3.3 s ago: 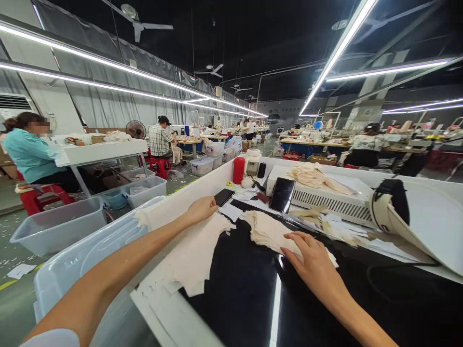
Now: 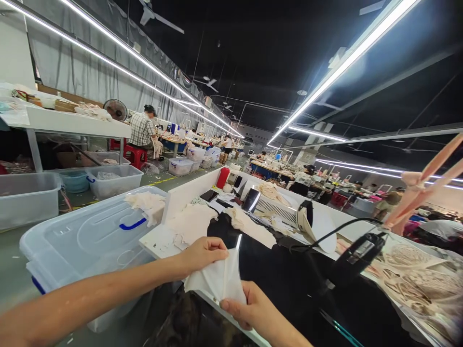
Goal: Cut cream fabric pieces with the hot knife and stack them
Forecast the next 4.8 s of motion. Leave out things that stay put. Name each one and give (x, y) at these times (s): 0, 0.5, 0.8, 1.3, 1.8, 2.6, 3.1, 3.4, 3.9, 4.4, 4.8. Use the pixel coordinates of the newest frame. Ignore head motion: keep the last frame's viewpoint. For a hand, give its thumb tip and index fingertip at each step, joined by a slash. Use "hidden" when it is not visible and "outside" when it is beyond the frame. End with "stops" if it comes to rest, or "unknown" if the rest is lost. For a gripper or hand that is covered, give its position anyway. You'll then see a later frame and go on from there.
cream fabric piece: (219, 278) (224, 286) (234, 292) (247, 290) (256, 232) (244, 257) (239, 257) stops
black corded hot knife: (352, 262) (352, 262) (352, 262) (352, 262) (352, 262) (352, 262) (352, 262) (339, 247) (319, 248) (313, 246) (311, 245)
left hand: (235, 255)/(224, 260) (235, 263)/(224, 266) (240, 265)/(226, 271) (246, 262)/(232, 269) (252, 229)/(248, 233) (246, 280)/(247, 279) (258, 295)/(258, 292) (260, 299)/(256, 295) (260, 292)/(251, 297) (263, 293)/(256, 297) (263, 294)/(256, 297)
right hand: (219, 303)/(229, 306) (219, 311)/(231, 313) (222, 315)/(234, 317) (234, 303)/(241, 312) (254, 251)/(248, 260) (278, 278)/(255, 262) (331, 267)/(359, 248) (323, 249)/(333, 238) (308, 254)/(313, 248) (300, 251)/(307, 246) (299, 250)/(307, 245)

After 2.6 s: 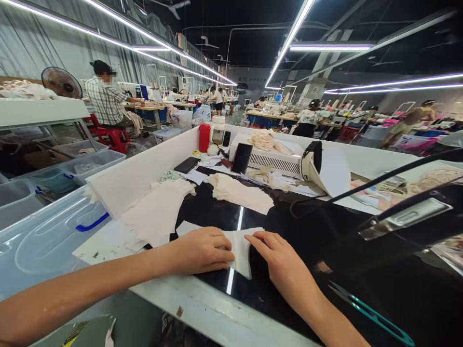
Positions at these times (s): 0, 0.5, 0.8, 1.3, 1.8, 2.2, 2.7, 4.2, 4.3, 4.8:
black corded hot knife: (402, 227) (402, 227) (376, 219) (338, 242) (322, 238) (318, 236) stops
left hand: (229, 266)/(232, 263) (245, 284)/(246, 277) (248, 287)/(244, 281) (248, 277)/(238, 283) (251, 278)/(244, 282) (251, 279)/(244, 283) (248, 269)/(247, 273) (240, 270)/(243, 274) (241, 270)/(242, 274) (243, 270)/(247, 270)
right hand: (272, 252)/(243, 238) (352, 243)/(403, 204) (339, 219)/(355, 195) (313, 250)/(322, 227) (298, 243)/(311, 223) (296, 242)/(311, 223) (295, 242)/(310, 223) (293, 240)/(309, 221) stops

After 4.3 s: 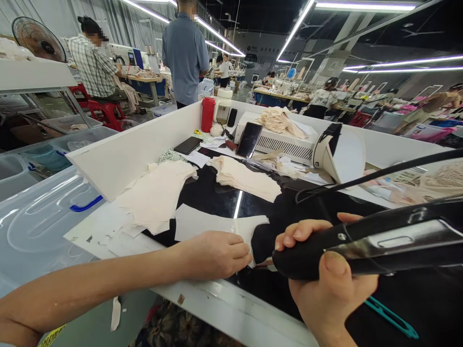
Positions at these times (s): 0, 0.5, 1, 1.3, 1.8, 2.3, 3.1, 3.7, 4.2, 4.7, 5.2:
black corded hot knife: (376, 244) (365, 242) (375, 241) (372, 240) (384, 234) (373, 235) (370, 235) (372, 229) (367, 228) (368, 234) (368, 233)
left hand: (243, 258)/(244, 260) (246, 258)/(249, 256) (241, 256)/(252, 261) (241, 255)/(248, 262) (241, 257)/(250, 263) (240, 255)/(250, 262) stops
right hand: (322, 240)/(338, 217) (320, 238)/(335, 217) (319, 240)/(338, 217) (321, 242)/(337, 217) (326, 228)/(348, 210) (320, 233)/(339, 213) (317, 234)/(336, 214) (318, 226)/(344, 211) (318, 226)/(338, 207) (317, 230)/(337, 211) (317, 232)/(338, 213)

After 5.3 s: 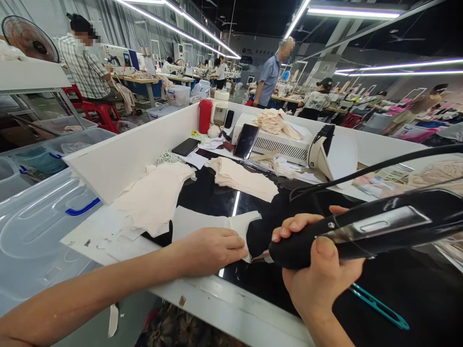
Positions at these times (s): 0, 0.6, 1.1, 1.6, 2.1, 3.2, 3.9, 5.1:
cream fabric piece: (214, 227) (214, 227) (214, 227) (214, 227) (214, 227) (214, 226) (211, 240) (204, 238)
black corded hot knife: (362, 229) (356, 222) (356, 223) (362, 224) (360, 223) (349, 221) (393, 204) (367, 205)
left hand: (238, 253)/(246, 257) (238, 253)/(246, 259) (238, 253)/(247, 259) (237, 252)/(247, 258) (236, 251)/(246, 258) (235, 250)/(249, 257) (232, 284)/(238, 289) (250, 255)/(260, 247)
right hand: (312, 228)/(333, 211) (310, 224)/(329, 207) (312, 224)/(331, 208) (312, 224)/(333, 207) (312, 221)/(332, 205) (301, 221)/(323, 205) (327, 208)/(343, 194) (316, 205)/(334, 199)

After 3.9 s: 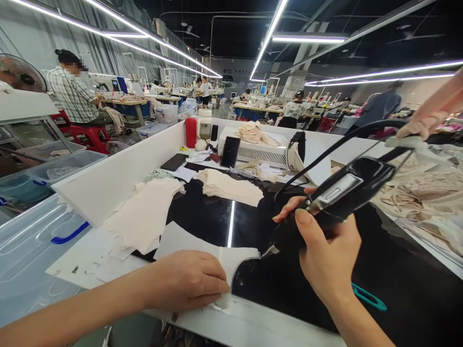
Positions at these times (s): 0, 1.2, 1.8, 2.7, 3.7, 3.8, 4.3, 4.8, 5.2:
black corded hot knife: (338, 198) (325, 201) (326, 201) (327, 206) (340, 216) (342, 211) (317, 207) (335, 209) (329, 211)
left hand: (224, 292)/(231, 298) (243, 262)/(251, 253) (244, 261)/(251, 253) (245, 261)/(252, 253) (235, 259)/(239, 265) stops
right hand: (292, 207)/(306, 194) (287, 206)/(302, 199) (288, 204)/(303, 198) (289, 209)/(302, 202) (301, 216)/(317, 206) (301, 212)/(317, 202) (284, 210)/(299, 200) (295, 211)/(310, 203) (293, 212)/(307, 203)

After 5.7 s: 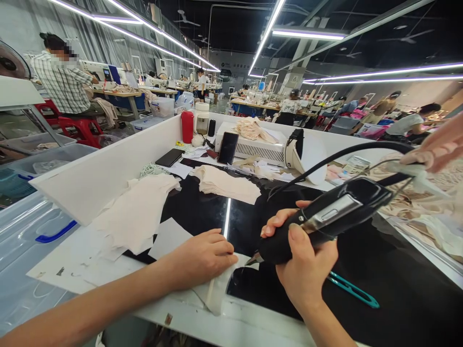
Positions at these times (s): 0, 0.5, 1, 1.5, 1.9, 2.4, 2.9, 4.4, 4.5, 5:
black corded hot knife: (324, 220) (335, 221) (340, 220) (334, 217) (350, 237) (351, 245) (350, 247) (306, 217) (305, 217) (301, 217)
left hand: (231, 259)/(236, 263) (231, 259)/(237, 263) (231, 259)/(236, 264) (218, 257)/(236, 253) (206, 263)/(226, 263) (210, 263)/(224, 268) (235, 314)/(236, 268) (231, 319)/(237, 274) (230, 315)/(237, 271) (222, 309)/(228, 274)
right hand: (285, 219)/(297, 207) (297, 220)/(310, 210) (298, 219)/(314, 208) (293, 218)/(311, 207) (299, 235)/(317, 222) (298, 240)/(318, 226) (300, 240)/(318, 227) (265, 218)/(284, 207) (264, 218)/(284, 207) (263, 216)/(279, 206)

